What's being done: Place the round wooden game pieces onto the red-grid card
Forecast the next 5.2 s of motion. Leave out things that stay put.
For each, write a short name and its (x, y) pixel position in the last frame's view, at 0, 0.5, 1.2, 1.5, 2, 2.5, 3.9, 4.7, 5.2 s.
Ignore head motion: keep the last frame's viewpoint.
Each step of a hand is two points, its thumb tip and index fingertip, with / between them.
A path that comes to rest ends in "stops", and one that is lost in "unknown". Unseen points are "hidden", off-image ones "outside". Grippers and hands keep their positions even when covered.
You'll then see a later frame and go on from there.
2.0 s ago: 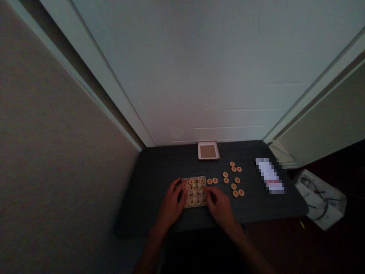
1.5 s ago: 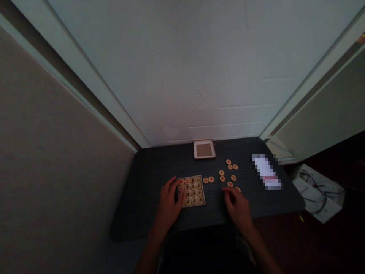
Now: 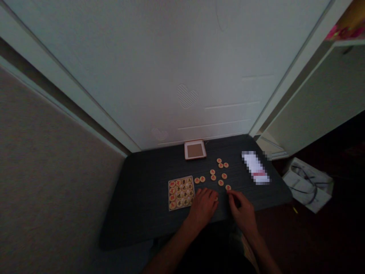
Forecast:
round wooden game piece: (216, 199) (214, 199) (205, 198) (203, 197) (203, 197) (200, 197) (183, 183) stops
left hand: (217, 203)/(219, 200) (216, 202)/(218, 196) (205, 197)/(207, 194) (202, 196)/(205, 191) (204, 198)/(206, 192) (203, 199)/(202, 194) (185, 184)/(186, 182) (184, 185)/(185, 182) (182, 186)/(183, 181)
right hand: (231, 196)/(227, 193) (218, 200)/(217, 198) (208, 201)/(206, 197) (205, 202)/(203, 196) (206, 202)/(203, 196) (205, 202)/(201, 198) (205, 199)/(203, 196) stops

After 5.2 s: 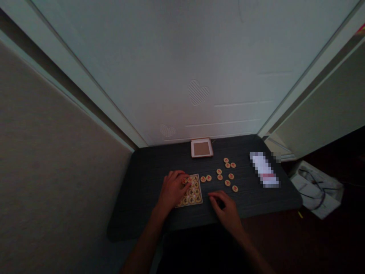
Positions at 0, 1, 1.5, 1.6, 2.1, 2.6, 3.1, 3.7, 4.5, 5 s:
round wooden game piece: (219, 171) (219, 171) (218, 171) (218, 171) (200, 180) (198, 186) (200, 187) (200, 186) (201, 189) (199, 192)
left hand: (189, 183)/(190, 178) (185, 183)/(186, 179) (185, 185)/(187, 183) (185, 185)/(187, 183) (193, 182)/(197, 179) (198, 185)/(200, 182) (199, 187)/(200, 183) (199, 188)/(200, 184) (201, 193)/(202, 187) (199, 192)/(199, 191)
right hand: (212, 198)/(208, 196) (219, 191)/(216, 188) (218, 171)/(220, 173) (218, 170)/(219, 172) (202, 185)/(200, 177) (200, 191)/(195, 184) (202, 192)/(198, 183) (203, 191)/(200, 184) (205, 190)/(202, 188) (201, 197)/(199, 191)

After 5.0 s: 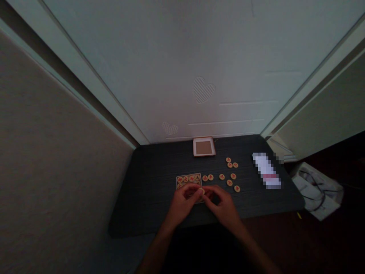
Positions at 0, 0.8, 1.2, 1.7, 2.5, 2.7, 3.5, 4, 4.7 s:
round wooden game piece: (201, 192) (199, 194) (200, 193) (201, 195) (198, 179) (197, 178) (197, 178) hidden hidden
left hand: (202, 192)/(202, 190) (199, 198)/(201, 191) (199, 199)/(201, 191) (200, 200)/(204, 193) (193, 183)/(195, 179) (193, 182)/(194, 179) (190, 183)/(190, 177) stops
right hand: (204, 196)/(202, 190) (202, 200)/(198, 191) (202, 199)/(199, 190) (203, 201)/(200, 193) (201, 184)/(199, 180) (199, 183)/(195, 180) (198, 181)/(196, 180) stops

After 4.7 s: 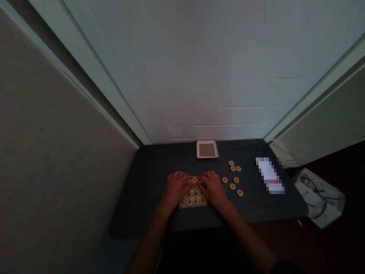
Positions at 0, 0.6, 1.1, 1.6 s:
left hand: (193, 183)/(193, 179) (194, 184)/(195, 180) (194, 184)/(195, 180) (181, 184)/(181, 177)
right hand: (198, 184)/(198, 181) (199, 183)/(198, 181) (207, 186)/(206, 182) (238, 194)/(239, 186)

